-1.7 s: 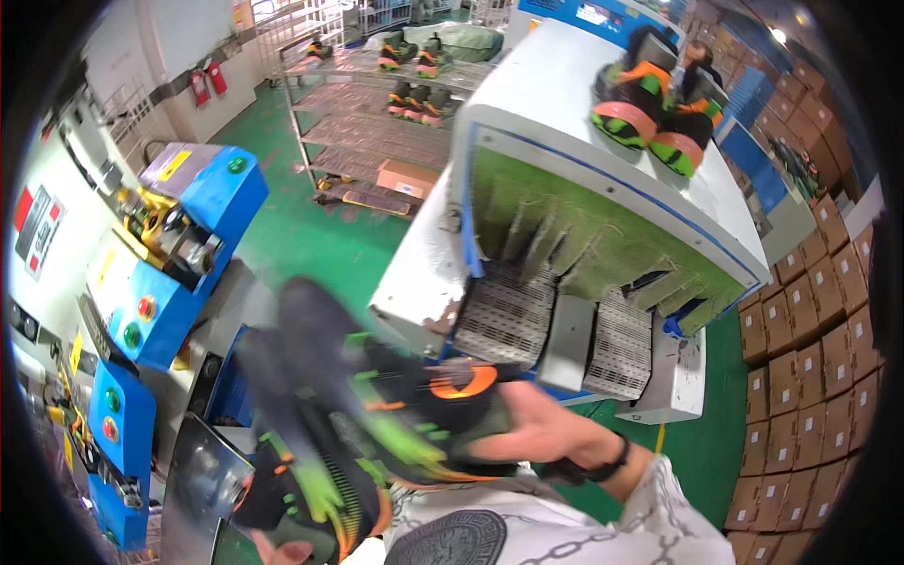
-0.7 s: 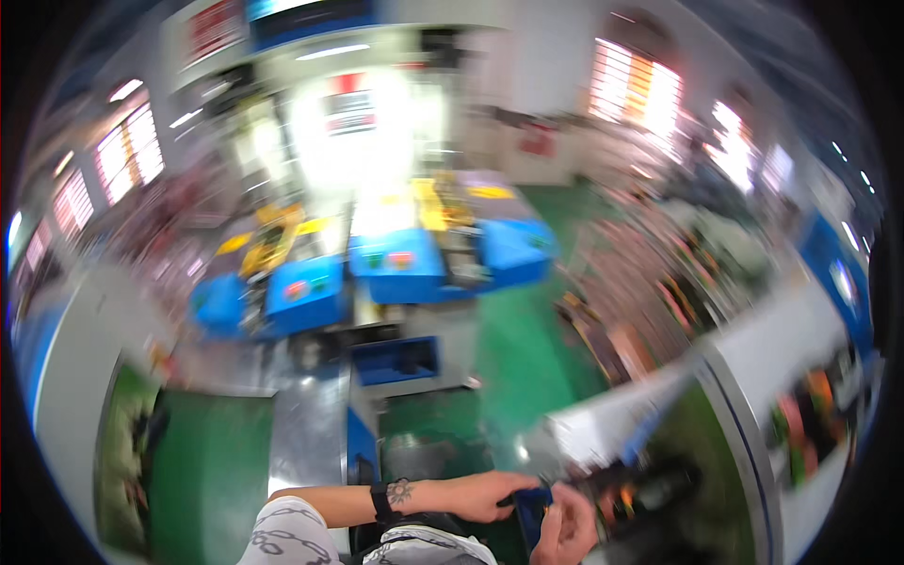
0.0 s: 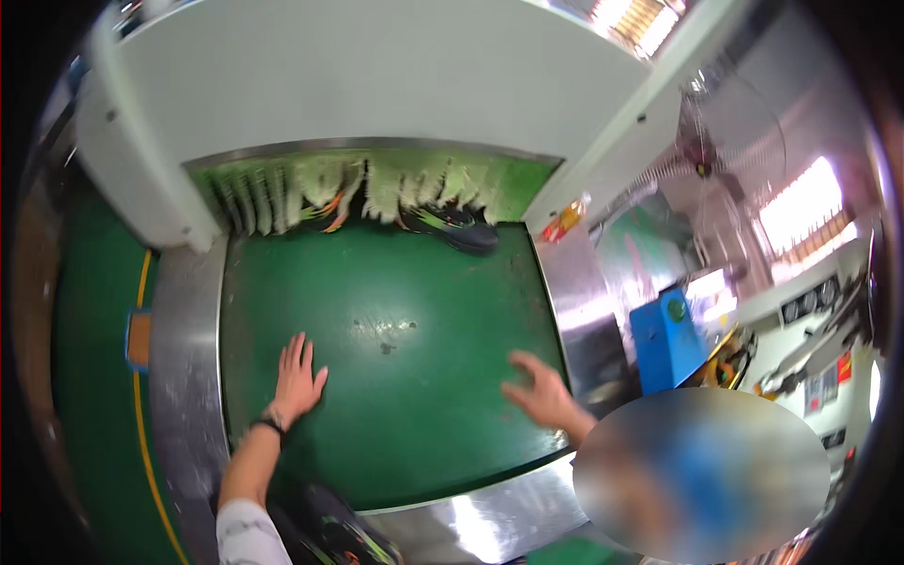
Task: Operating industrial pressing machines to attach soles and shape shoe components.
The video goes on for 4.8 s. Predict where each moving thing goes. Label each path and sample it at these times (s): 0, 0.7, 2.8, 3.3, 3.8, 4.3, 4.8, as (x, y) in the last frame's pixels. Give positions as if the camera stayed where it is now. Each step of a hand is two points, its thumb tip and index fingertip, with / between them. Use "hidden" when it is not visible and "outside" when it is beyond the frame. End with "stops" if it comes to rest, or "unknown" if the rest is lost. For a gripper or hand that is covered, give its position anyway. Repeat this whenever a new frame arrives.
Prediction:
black, green and orange sneaker: (452, 226) (438, 342) (740, 385) (722, 360) (723, 368) (733, 364) (733, 364)
black, green and orange sneaker: hidden hidden (718, 330) (575, 446) (579, 474) (702, 449) (702, 449)
left hand: (322, 372)/(309, 344) (328, 385)/(314, 356) (649, 350)/(651, 321) (526, 489)/(502, 465) (538, 502)/(526, 484) (647, 439)/(640, 398) (673, 422)/(670, 390)
right hand: (504, 388)/(515, 356) (450, 360)/(464, 329) (741, 406)/(736, 401) (730, 352)/(729, 358) (718, 348)/(725, 357) (729, 369)/(739, 364) (681, 386)/(690, 377)

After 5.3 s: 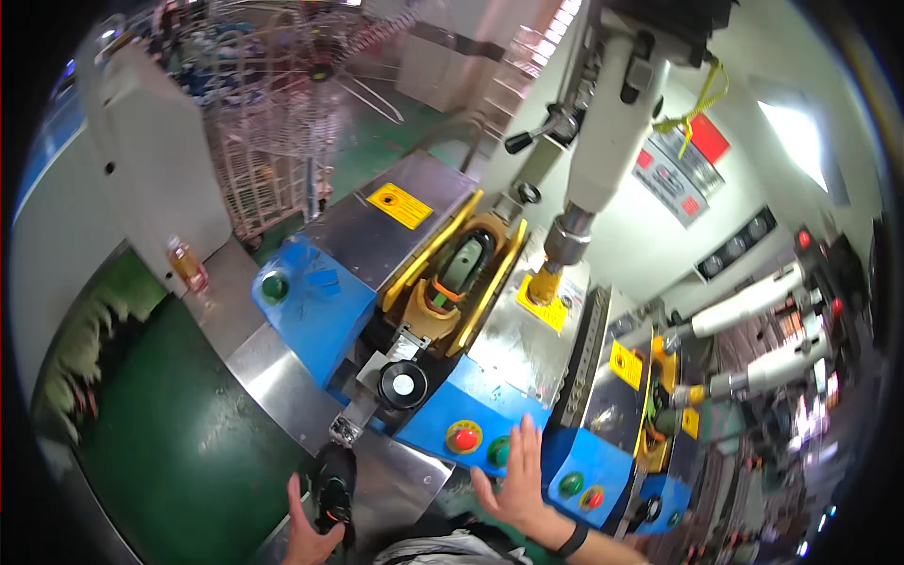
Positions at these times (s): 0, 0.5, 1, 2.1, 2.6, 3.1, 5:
black, green and orange sneaker: (333, 494) outside outside hidden hidden hidden hidden
left hand: (339, 527)/(291, 478) outside/(319, 551) outside outside outside unknown
right hand: (465, 473)/(494, 429) (457, 553)/(447, 518) outside unknown

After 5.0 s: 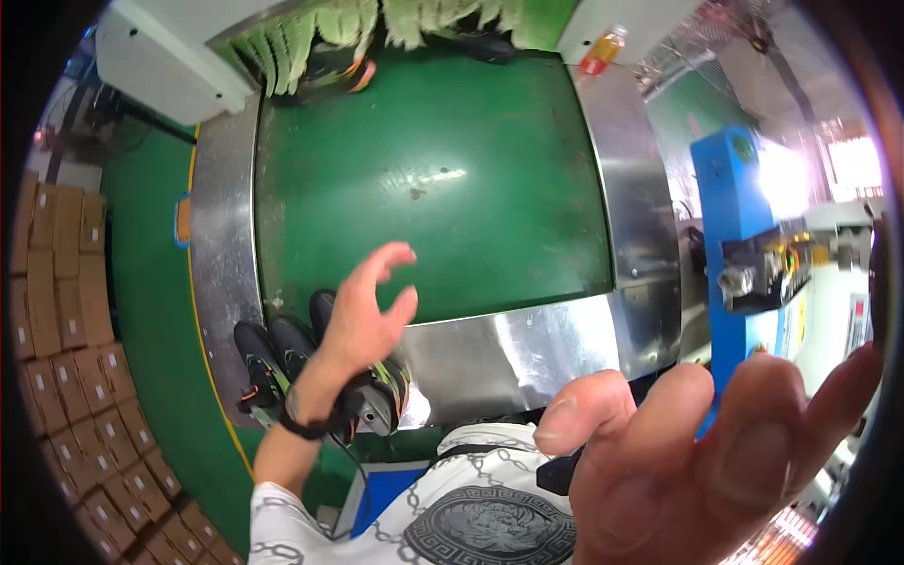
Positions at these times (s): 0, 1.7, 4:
black, green and orange sneaker: (480, 45) (667, 324) (758, 473)
black, green and orange sneaker: (776, 485) (776, 485) (615, 428)
left hand: (415, 289)/(408, 246) (591, 261)/(607, 228) (574, 449)/(578, 433)
right hand: (710, 528)/(801, 337) (643, 448)/(665, 378) (752, 453)/(753, 455)

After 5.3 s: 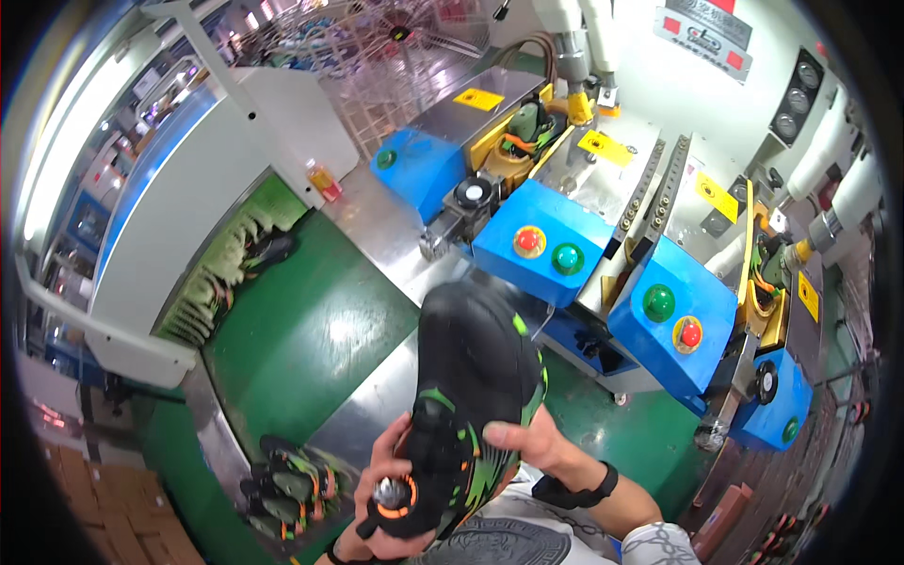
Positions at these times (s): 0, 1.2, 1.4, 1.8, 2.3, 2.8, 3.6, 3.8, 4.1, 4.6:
black, green and orange sneaker: (466, 410) (399, 404) (410, 410) (387, 408) (379, 411) (392, 410) (376, 399) (377, 401) (389, 397) (392, 404)
left hand: (443, 534)/(409, 466) (319, 478)/(325, 415) (323, 465)/(332, 403) (307, 464)/(326, 402) (296, 458)/(322, 394) (310, 459)/(333, 398) (317, 484)/(323, 419) (322, 492)/(324, 427) (327, 493)/(325, 441) (339, 500)/(329, 467)
right hand: (484, 434)/(469, 364) (446, 480)/(455, 387) (461, 497)/(466, 397) (448, 513)/(454, 395) (418, 521)/(447, 400) (415, 520)/(466, 408) (436, 510)/(463, 412) (443, 506)/(468, 418) (457, 511)/(477, 421) (467, 515)/(480, 415)

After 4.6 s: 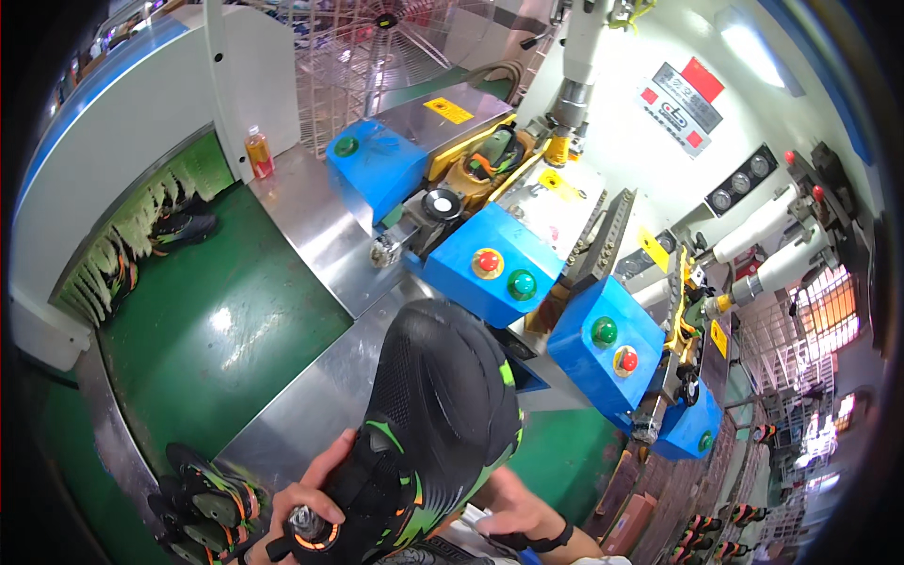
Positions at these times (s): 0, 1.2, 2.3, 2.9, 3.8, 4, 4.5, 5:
black, green and orange sneaker: (424, 431) (499, 478) (301, 437) (277, 427) outside outside hidden hidden
black, green and orange sneaker: (215, 492) (215, 492) (215, 492) (215, 483) (381, 491) outside outside hidden
left hand: (355, 549)/(325, 512) outside (310, 465)/(289, 436) (245, 516)/(215, 516) (306, 539)/(318, 513) outside outside (384, 504)/(410, 485)
right hand: (474, 530)/(458, 430) (586, 451)/(528, 388) (455, 423)/(443, 412) (309, 471)/(311, 422) outside unknown

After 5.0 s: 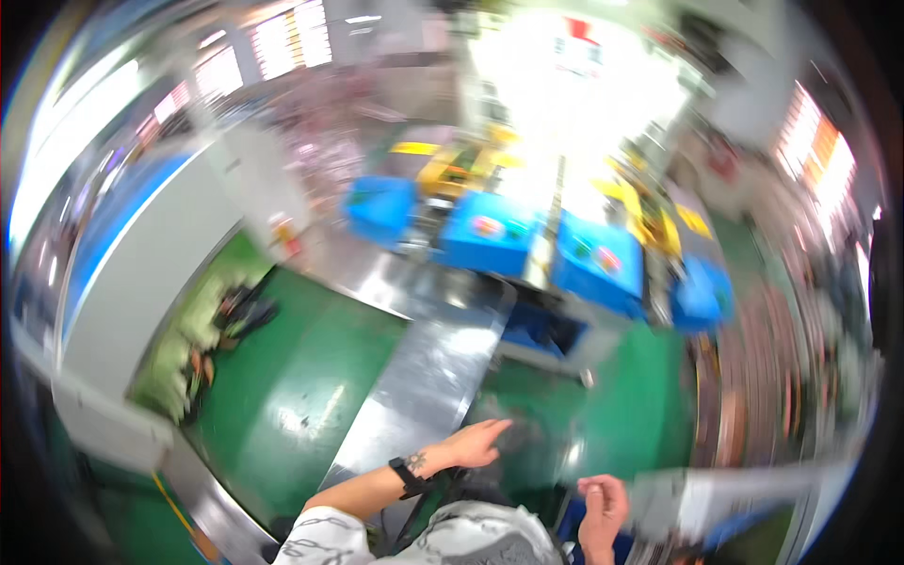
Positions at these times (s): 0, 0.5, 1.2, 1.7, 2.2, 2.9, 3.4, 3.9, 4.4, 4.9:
black, green and orange sneaker: (436, 168) (436, 168) (436, 168) (436, 168) (436, 168) (427, 149) (326, 300) (401, 357) (399, 342) (431, 356)
black, green and orange sneaker: (247, 315) (247, 315) (306, 402) (301, 377) (488, 282) (491, 209) (452, 174) (450, 184) (447, 175) (447, 175)
left hand: (483, 454)/(498, 427) (263, 468)/(247, 465) (266, 436)/(271, 442) (348, 352)/(366, 338) (428, 244)/(396, 232) (395, 158)/(394, 145) (325, 340)/(314, 337) (402, 379)/(388, 386) (402, 378)/(375, 359) (429, 384)/(405, 377)
right hand: (580, 495)/(583, 483) (287, 348)/(276, 326) (301, 406)/(300, 384) (354, 403)/(351, 367) (536, 295)/(532, 284) (504, 204)/(510, 204) (452, 153)/(456, 157) (441, 166)/(456, 160) (441, 187)/(453, 160) (506, 303)/(501, 284)

